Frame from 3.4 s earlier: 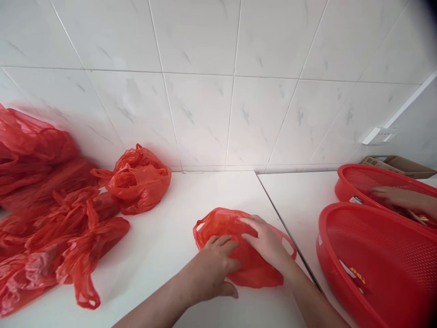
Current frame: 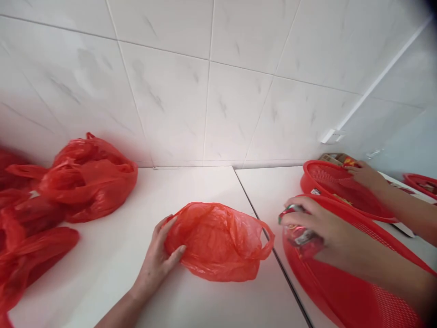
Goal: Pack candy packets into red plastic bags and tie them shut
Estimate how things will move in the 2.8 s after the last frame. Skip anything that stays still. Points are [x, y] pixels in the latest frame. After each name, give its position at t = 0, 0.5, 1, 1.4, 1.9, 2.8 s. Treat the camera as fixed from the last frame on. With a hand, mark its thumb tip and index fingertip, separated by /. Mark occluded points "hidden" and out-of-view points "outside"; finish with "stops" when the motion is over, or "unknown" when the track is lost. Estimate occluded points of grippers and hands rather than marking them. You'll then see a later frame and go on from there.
handful of red candy packets: [300, 233] [195, 240] stops
left hand: [181, 241]/[177, 219] [182, 247]/[178, 220] [175, 245]/[157, 218] [181, 263]/[166, 238] [165, 230]/[149, 209] [166, 222]/[164, 229]
right hand: [303, 238]/[292, 234] [232, 242]/[210, 218] unknown

